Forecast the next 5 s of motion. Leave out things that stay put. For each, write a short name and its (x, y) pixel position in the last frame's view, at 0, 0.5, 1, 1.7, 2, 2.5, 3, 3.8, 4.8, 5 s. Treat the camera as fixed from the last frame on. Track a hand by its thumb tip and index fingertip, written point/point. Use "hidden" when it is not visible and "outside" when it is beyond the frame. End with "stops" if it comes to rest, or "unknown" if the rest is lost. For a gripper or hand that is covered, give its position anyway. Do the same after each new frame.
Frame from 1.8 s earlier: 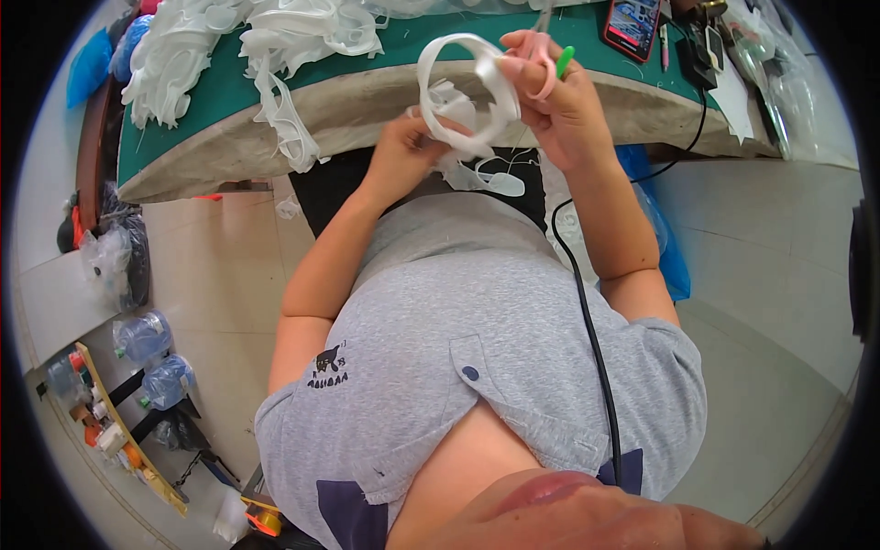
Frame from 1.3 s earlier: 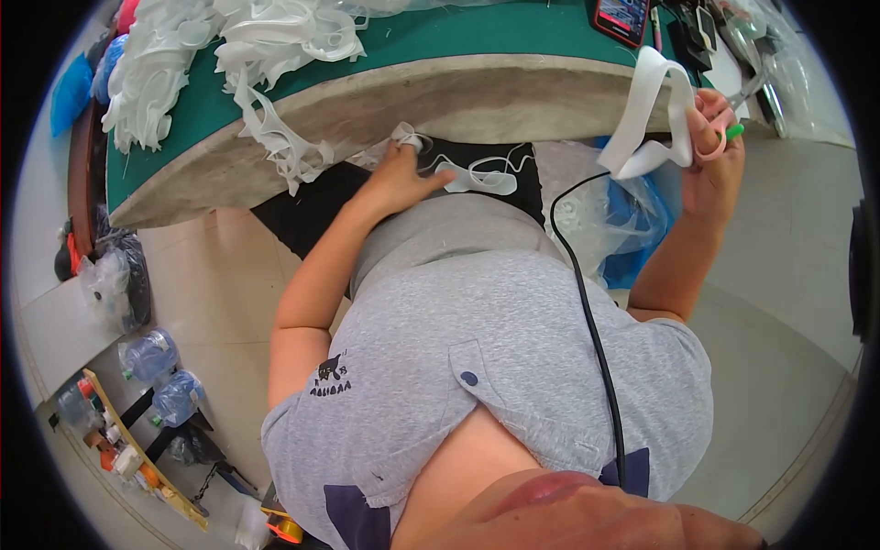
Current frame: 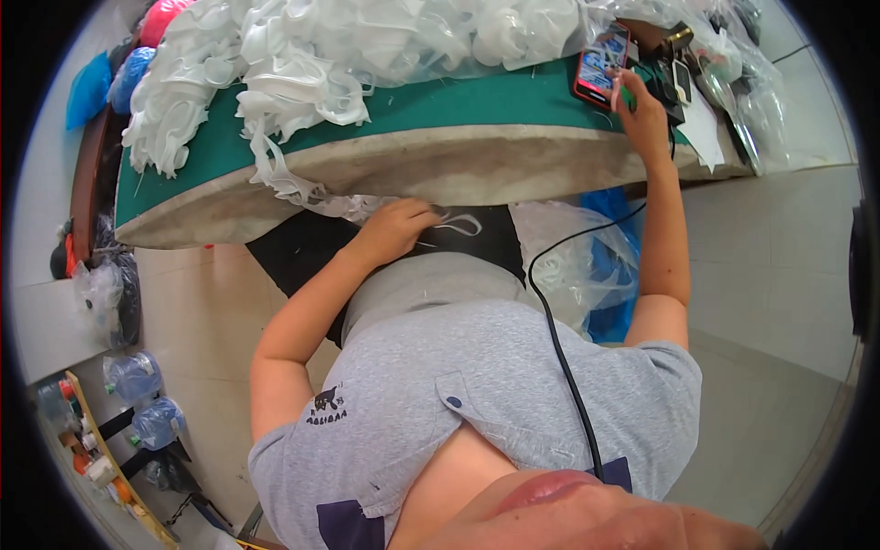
pink-handled scissors: (617, 85) (551, 97) (497, 102) stops
green-handled trimming tool: (628, 96) (579, 111) (522, 106) (420, 126) (469, 122) (492, 147) (485, 178) (577, 129) (645, 97) (498, 137)
white silicone goggle frame: hidden hidden (279, 87) (352, 140) (402, 112) (376, 165) (368, 173) (393, 157) (330, 167) (314, 161)
left hand: (422, 227)/(433, 216) (371, 217)/(374, 204) (246, 105)/(243, 88) (380, 183)/(381, 168) (346, 158)/(400, 154) (349, 181)/(358, 142) (355, 194)/(360, 159) (340, 199)/(336, 168) (289, 175)/(324, 170) (251, 182)/(270, 175)
right hand: (617, 90)/(621, 75) (568, 108)/(565, 82) (511, 114)/(501, 93) (397, 145)/(393, 143) (446, 138)/(442, 126) (460, 141)/(459, 144) (433, 186)/(427, 178) (532, 87)/(526, 74) (606, 76)/(588, 65) (460, 161)/(454, 161)

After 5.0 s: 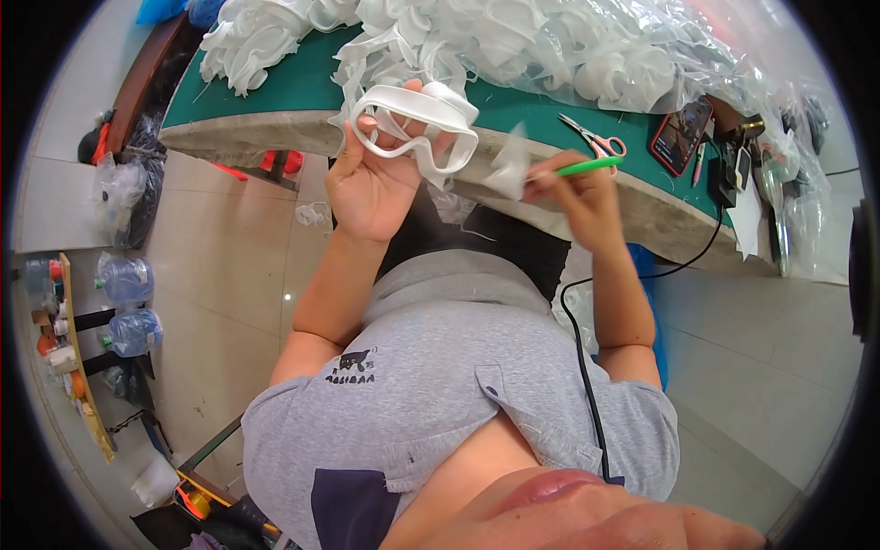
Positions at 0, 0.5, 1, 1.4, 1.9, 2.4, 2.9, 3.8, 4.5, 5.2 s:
pink-handled scissors: (595, 140) (595, 140) (595, 140) (587, 154) (590, 135) (540, 187) (532, 202) (538, 202) (549, 203) (534, 203)
green-handled trimming tool: (583, 166) (553, 151) (609, 160) (613, 163) (604, 155) (578, 198) (571, 213) (568, 219) (586, 217) (564, 229)
white silicone goggle frame: (417, 126) (426, 151) (446, 180) (438, 173) (437, 167) (458, 196) (463, 203) (466, 208) (463, 214) (471, 210)
left hand: (344, 123)/(370, 123) (435, 158)/(395, 113) (454, 167)/(460, 131) (452, 156)/(455, 133) (446, 162)/(445, 142) (487, 186)/(489, 168) (495, 200)/(495, 170) (498, 206)/(509, 170) (496, 207)/(508, 174) (503, 207)/(506, 178)
right hand: (543, 176)/(536, 174) (532, 121)/(515, 127) (608, 161)/(603, 136) (610, 172)/(604, 142) (598, 160)/(597, 140) (569, 185)/(552, 157) (557, 195)/(545, 170) (563, 192)/(549, 176) (577, 178)/(567, 179) (556, 200)/(542, 186)

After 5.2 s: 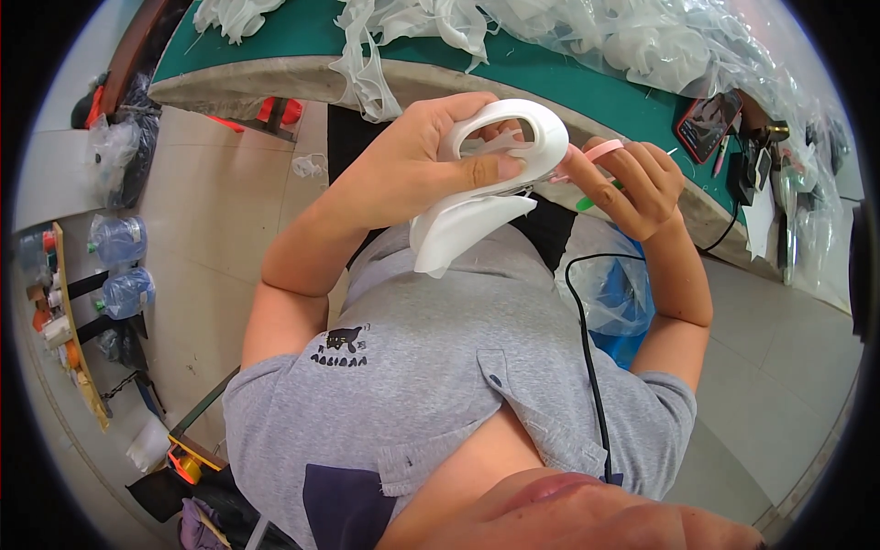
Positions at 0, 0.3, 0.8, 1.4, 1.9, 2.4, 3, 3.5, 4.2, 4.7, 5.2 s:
pink-handled scissors: (561, 172) (556, 168) (552, 174) (619, 103) (613, 111) stops
green-handled trimming tool: (586, 202) (587, 196) (578, 202) (647, 125) (527, 121) (574, 120) (539, 158) (499, 171) (522, 165) (546, 150) (607, 152)
white silicone goggle frame: (488, 172) (483, 167) (486, 168) (468, 116) (458, 115) (434, 144) (526, 154) (469, 164) (416, 71) (474, 109) (520, 146)
left hand: (527, 172)/(530, 140) (522, 166)/(524, 132) (522, 169)/(527, 139) (493, 113)/(481, 90) (471, 116)/(448, 78) (374, 83)/(406, 64) (440, 157)/(434, 110) (485, 203)/(460, 176) (328, 51)/outside (453, 154)/(461, 40) (462, 124)/(478, 113)
right hand: (578, 169)/(568, 153) (576, 167)/(566, 145) (567, 172)/(558, 150) (635, 118)/(633, 96) (500, 129)/(508, 130) (539, 155)/(541, 113) (509, 188)/(526, 156) (483, 209)/(496, 172) (517, 177)/(520, 165) (521, 162)/(508, 139) (593, 159)/(579, 167)

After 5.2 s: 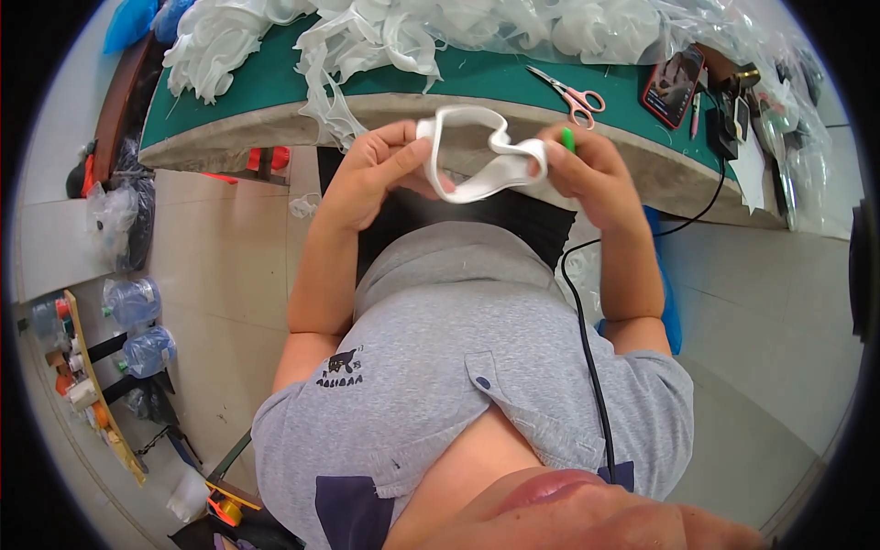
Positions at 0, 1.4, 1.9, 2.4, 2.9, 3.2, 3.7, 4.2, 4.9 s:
green-handled trimming tool: (568, 140) (660, 285) (636, 276) (661, 268) (637, 168) (575, 213) (549, 181) (575, 120) (569, 192)
white silicone goggle frame: (481, 154) (637, 291) hidden hidden hidden hidden hidden hidden hidden
white silicone goggle frame: hidden hidden (383, 53) (365, 55) (485, 164) (468, 173) (466, 178) (462, 175) (480, 167)
left hand: (421, 145)/(436, 131) (194, 76)/(193, 70) (396, 104)/(402, 68) (334, 79)/(323, 72) (427, 126)/(452, 118) (453, 135)/(466, 133) (445, 143)/(456, 139) (425, 134)/(429, 114) (394, 128)/(397, 112)
right hand: (555, 150)/(544, 161) (652, 284)/(651, 293) (626, 277)/(628, 285) (652, 268)/(648, 276) (660, 140)/(614, 169) (515, 181)/(519, 167) (500, 171)/(501, 158) (519, 126)/(514, 122) (506, 172)/(538, 171)

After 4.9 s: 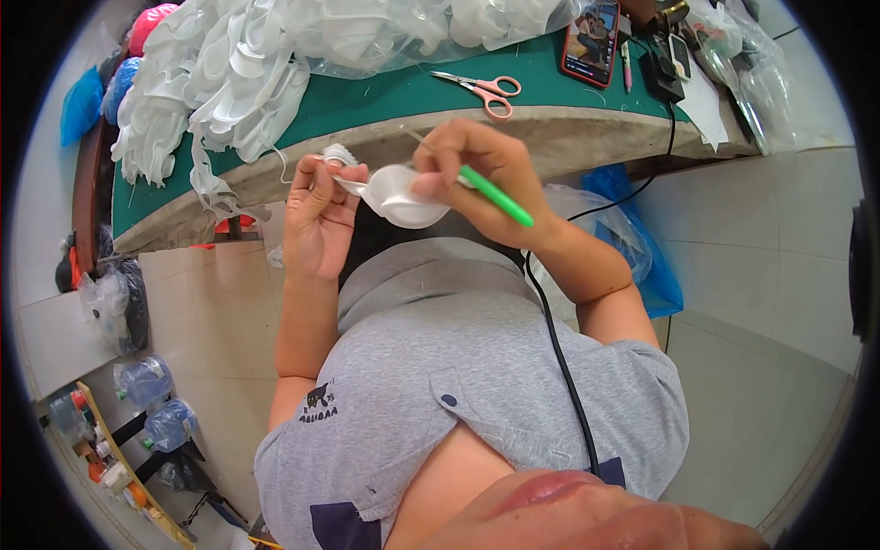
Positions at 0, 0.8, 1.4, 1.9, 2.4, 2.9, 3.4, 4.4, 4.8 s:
green-handled trimming tool: (488, 190) (552, 132) (536, 115) (433, 202) (474, 168) (485, 191) (444, 185) (452, 190) (467, 174)
white silicone goggle frame: (395, 191) (450, 143) (383, 145) (380, 152) (385, 158) (387, 163) (404, 202) (408, 192) (407, 180)
left hand: (317, 174)/(316, 158) (422, 203)/(412, 151) (373, 184)/(371, 144) (392, 187)/(379, 149) (362, 179)/(371, 159) (363, 168)/(377, 150) (361, 172)/(387, 154) (365, 174)/(394, 152) (364, 175)/(403, 153)
right hand: (420, 189)/(451, 179) (502, 96)/(485, 78) (508, 86)/(499, 81) (391, 181)/(398, 165) (430, 142)/(440, 138) (426, 181)/(428, 159) (407, 165)/(391, 146) (417, 166)/(394, 149) (422, 151)/(403, 136)

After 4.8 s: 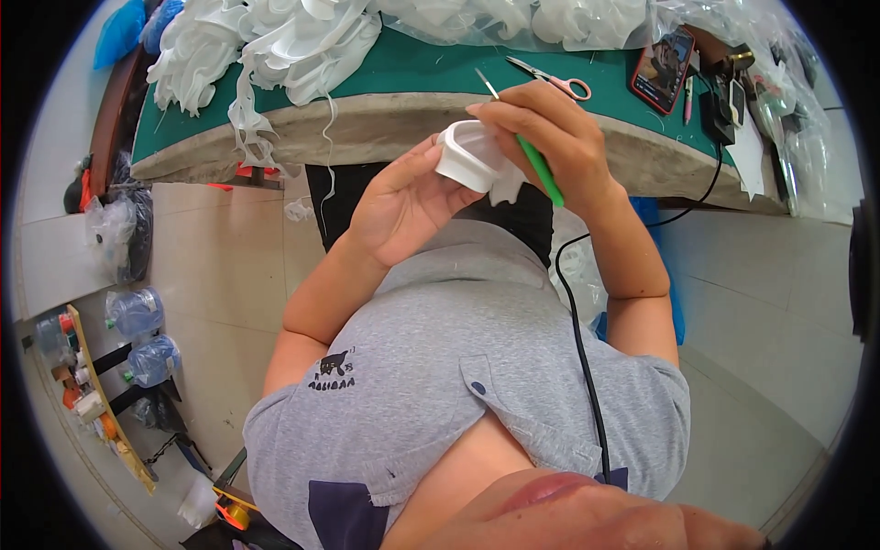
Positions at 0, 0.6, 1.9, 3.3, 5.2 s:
green-handled trimming tool: (536, 165) (545, 217) (622, 105) (508, 173) (577, 141)
white silicone goggle frame: (474, 157) (463, 132) (468, 127) (447, 150) (487, 128)
left hand: (428, 141)/(471, 128) (429, 141)/(446, 122) (433, 127)/(469, 133) (415, 129)/(441, 121) (431, 148)/(437, 123)
right hand: (493, 131)/(482, 111) (489, 188)/(492, 153) (584, 85)/(560, 76) (473, 138)/(480, 130) (517, 98)/(543, 102)

